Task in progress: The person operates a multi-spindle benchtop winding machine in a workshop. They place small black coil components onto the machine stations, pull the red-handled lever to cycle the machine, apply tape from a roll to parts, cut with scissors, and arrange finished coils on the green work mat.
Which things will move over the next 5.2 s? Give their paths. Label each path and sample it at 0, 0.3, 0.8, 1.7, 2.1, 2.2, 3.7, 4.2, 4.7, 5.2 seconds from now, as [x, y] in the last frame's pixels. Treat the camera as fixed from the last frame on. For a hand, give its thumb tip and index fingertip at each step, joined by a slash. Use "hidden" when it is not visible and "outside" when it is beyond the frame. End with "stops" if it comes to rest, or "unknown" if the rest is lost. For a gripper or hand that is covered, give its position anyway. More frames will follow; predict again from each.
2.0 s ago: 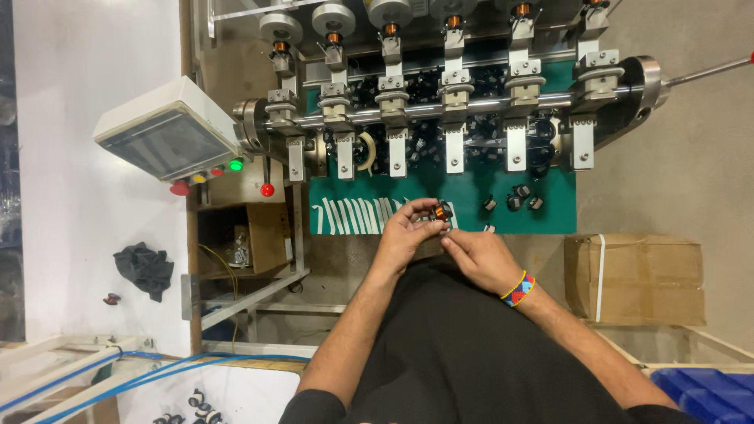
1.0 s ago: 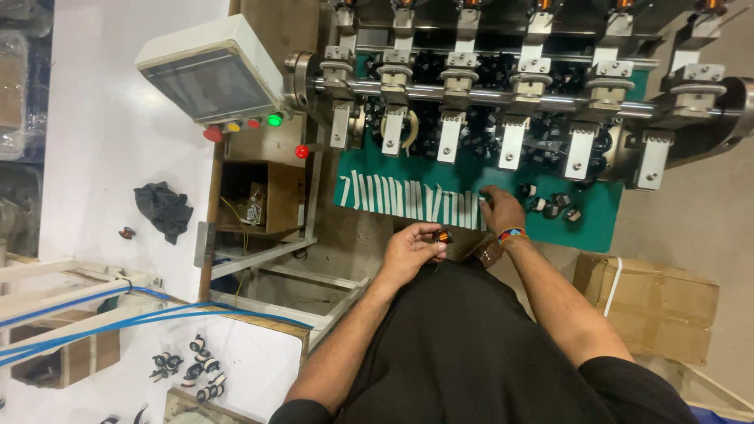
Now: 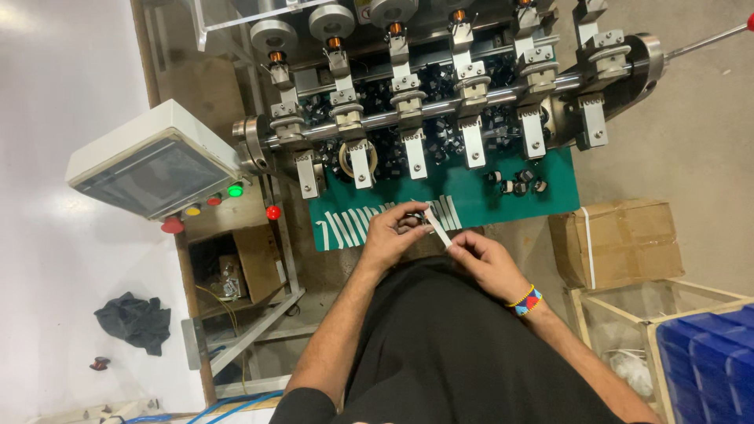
copper-wound black coil: [419, 218] [446, 224] [488, 226] [527, 202] stops
white tape strip: [437, 227] [444, 224] [482, 225] hidden hidden hidden hidden hidden hidden hidden
handful of black bobbins: hidden hidden hidden hidden hidden hidden hidden [424, 219] [457, 219] [490, 223]
black plastic bobbin: hidden hidden hidden hidden hidden hidden hidden hidden [492, 188] [572, 169]
left hand: [427, 228]/[425, 206] [427, 224]/[437, 217] [481, 241]/[476, 199] [440, 180]/[403, 156] [449, 186]/[431, 153] [449, 183]/[431, 151] [413, 162]/[425, 170] [424, 197]/[436, 196] [465, 193]/[475, 202] [487, 193]/[500, 201]
right hand: [452, 246]/[449, 248] [458, 223]/[456, 216] [489, 218]/[484, 212] [516, 219]/[522, 210] [522, 267]/[522, 267] [521, 270]/[521, 270] [497, 272]/[498, 271] [441, 212]/[447, 202] [488, 208]/[489, 196] [553, 180]/[544, 173]

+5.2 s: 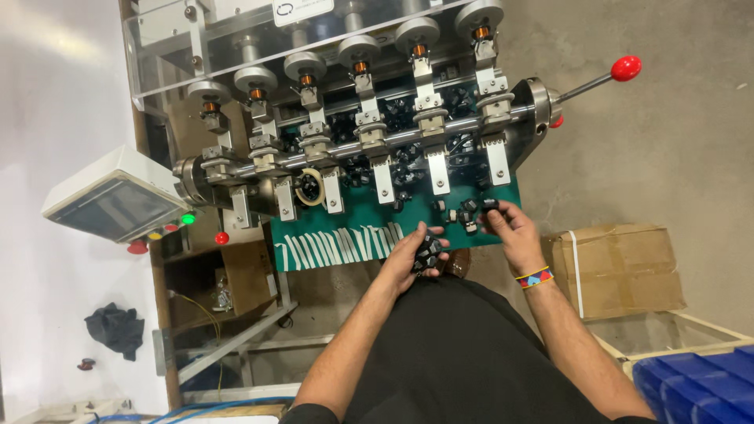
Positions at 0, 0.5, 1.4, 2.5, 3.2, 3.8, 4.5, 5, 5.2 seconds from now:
handful of black bobbins: [426, 253] [435, 258] [400, 246] [363, 242] [350, 272] [325, 261] hidden hidden hidden
black plastic bobbin: [490, 206] [500, 193] stops
left hand: [420, 225]/[441, 231] [424, 229]/[447, 238] [413, 248]/[407, 232] [376, 247]/[373, 228] [352, 268]/[358, 254] [331, 265]/[330, 232] [310, 265]/[312, 256] [296, 264]/[288, 248] [289, 264]/[278, 243]
right hand: [490, 213]/[485, 204] [492, 200]/[484, 199] [454, 198]/[447, 201] [413, 217]/[407, 218] [374, 224]/[376, 217] [354, 246]/[348, 250] [342, 221]/[331, 227] [326, 238]/[318, 242] [306, 259]/[304, 254]

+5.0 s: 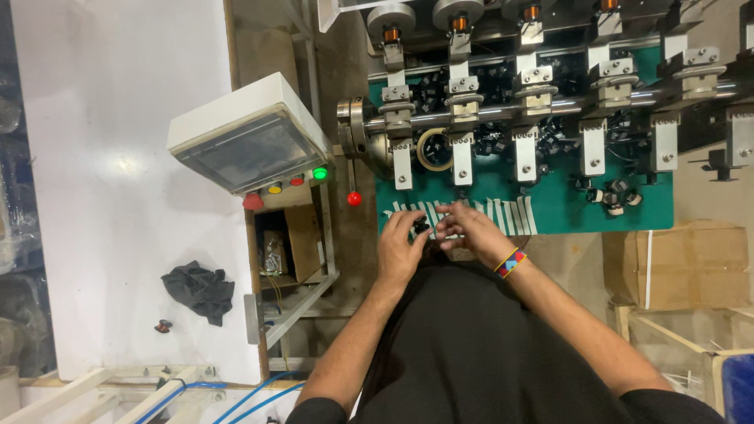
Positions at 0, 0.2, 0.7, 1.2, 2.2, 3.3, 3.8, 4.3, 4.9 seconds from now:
bunch of taped coils: [613, 198] [613, 198] [613, 198] [613, 198] [609, 181] [583, 175] [453, 263] [326, 406] outside
black plastic bobbin: [419, 226] [420, 224] [402, 198] [406, 192] stops
left hand: [427, 233]/[420, 214] [423, 233]/[417, 208] [400, 229]/[386, 216] [397, 256]/[389, 256] [448, 275]/[439, 286] [443, 304]/[435, 311] [422, 328]/[418, 329] [412, 362]/[405, 355] [232, 299]/[206, 299]
right hand: [459, 207]/[440, 211] [428, 228]/[421, 223] [415, 195]/[404, 198] [455, 219]/[461, 207] [571, 200]/[574, 183] [558, 175]/[555, 160] [441, 254]/[436, 249] [342, 414]/[319, 408] [468, 224]/[474, 201]

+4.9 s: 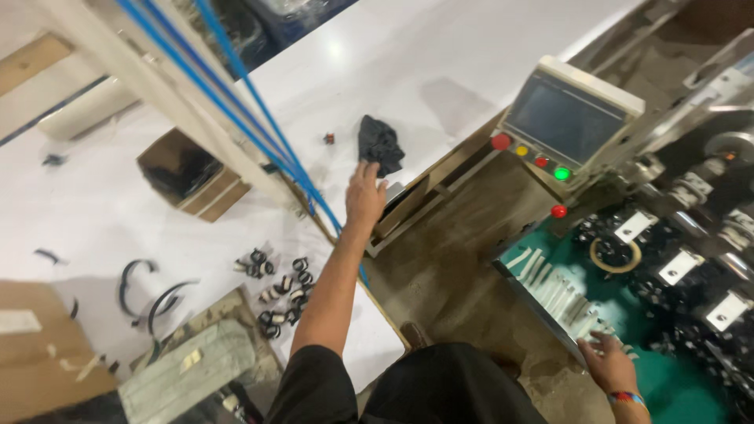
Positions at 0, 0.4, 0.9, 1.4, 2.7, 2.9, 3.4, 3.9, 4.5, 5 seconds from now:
dark cloth rag: [379, 145] [415, 163] [538, 317] [579, 347] [645, 378] [649, 401] outside [634, 396] [565, 368] [366, 155]
left hand: [391, 181]/[380, 162] [419, 185]/[419, 176] [547, 333]/[546, 287] [603, 347]/[585, 343] [561, 385]/[557, 366] [561, 383]/[555, 367] [568, 381]/[567, 367] [662, 394]/[654, 372] [599, 353]/[582, 347] [386, 176]/[363, 152]
right hand: [570, 335]/[585, 327] [524, 383]/[525, 376] [535, 297]/[517, 297] [566, 345]/[552, 339] [646, 372]/[644, 374] [634, 419]/[653, 406] outside [662, 398]/[637, 378] [556, 370]/[559, 371] [609, 287]/[614, 266]

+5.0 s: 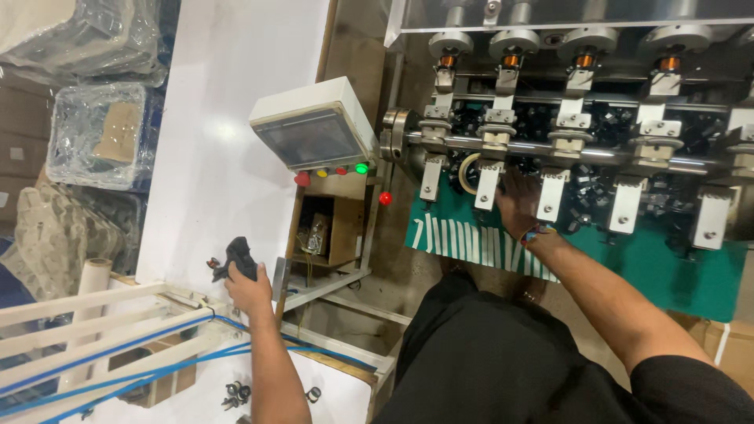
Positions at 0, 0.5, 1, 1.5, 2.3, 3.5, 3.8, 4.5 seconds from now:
masking tape roll: [478, 174] [496, 231] [582, 312] [610, 320] [588, 331] [586, 309] [576, 308] [579, 302]
left hand: [263, 262]/[230, 262] [448, 250]/[440, 232] [581, 300]/[575, 287] [620, 268]/[620, 263] [586, 318]/[574, 299] [596, 264]/[595, 253] [585, 286]/[582, 260] [572, 269]/[569, 251]
right hand: [501, 195]/[491, 175] [491, 248]/[496, 237] [573, 315]/[569, 320] [610, 307]/[587, 318] [570, 325]/[571, 316] [591, 301]/[567, 310] [560, 297]/[561, 305] [571, 290]/[564, 312]

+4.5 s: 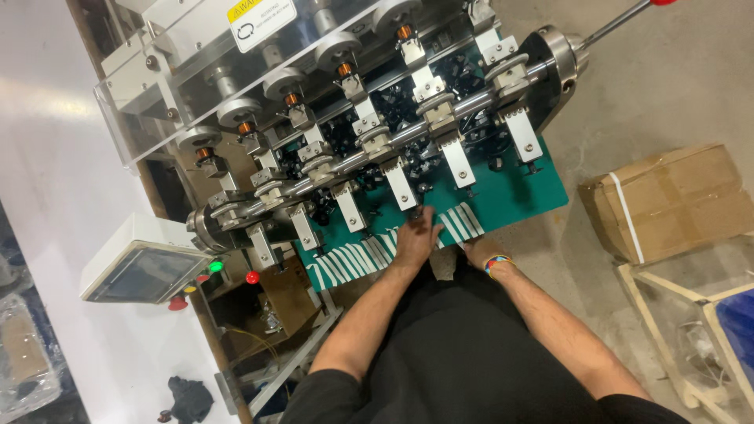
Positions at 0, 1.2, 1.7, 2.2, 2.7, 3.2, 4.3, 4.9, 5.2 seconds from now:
masking tape roll: [469, 246] [490, 193] [490, 193] [490, 193] [510, 201] [468, 273] [455, 273] [459, 262] [505, 268]
white tape strip: hidden hidden hidden hidden hidden [455, 264] [439, 231] stops
left hand: [442, 227]/[431, 214] [245, 253]/[262, 255] [226, 257]/[253, 242] [215, 263]/[242, 239] [433, 249]/[428, 244] [458, 264]/[446, 258] [448, 259]/[436, 252] [429, 212]/[429, 213] [415, 249]/[406, 236]

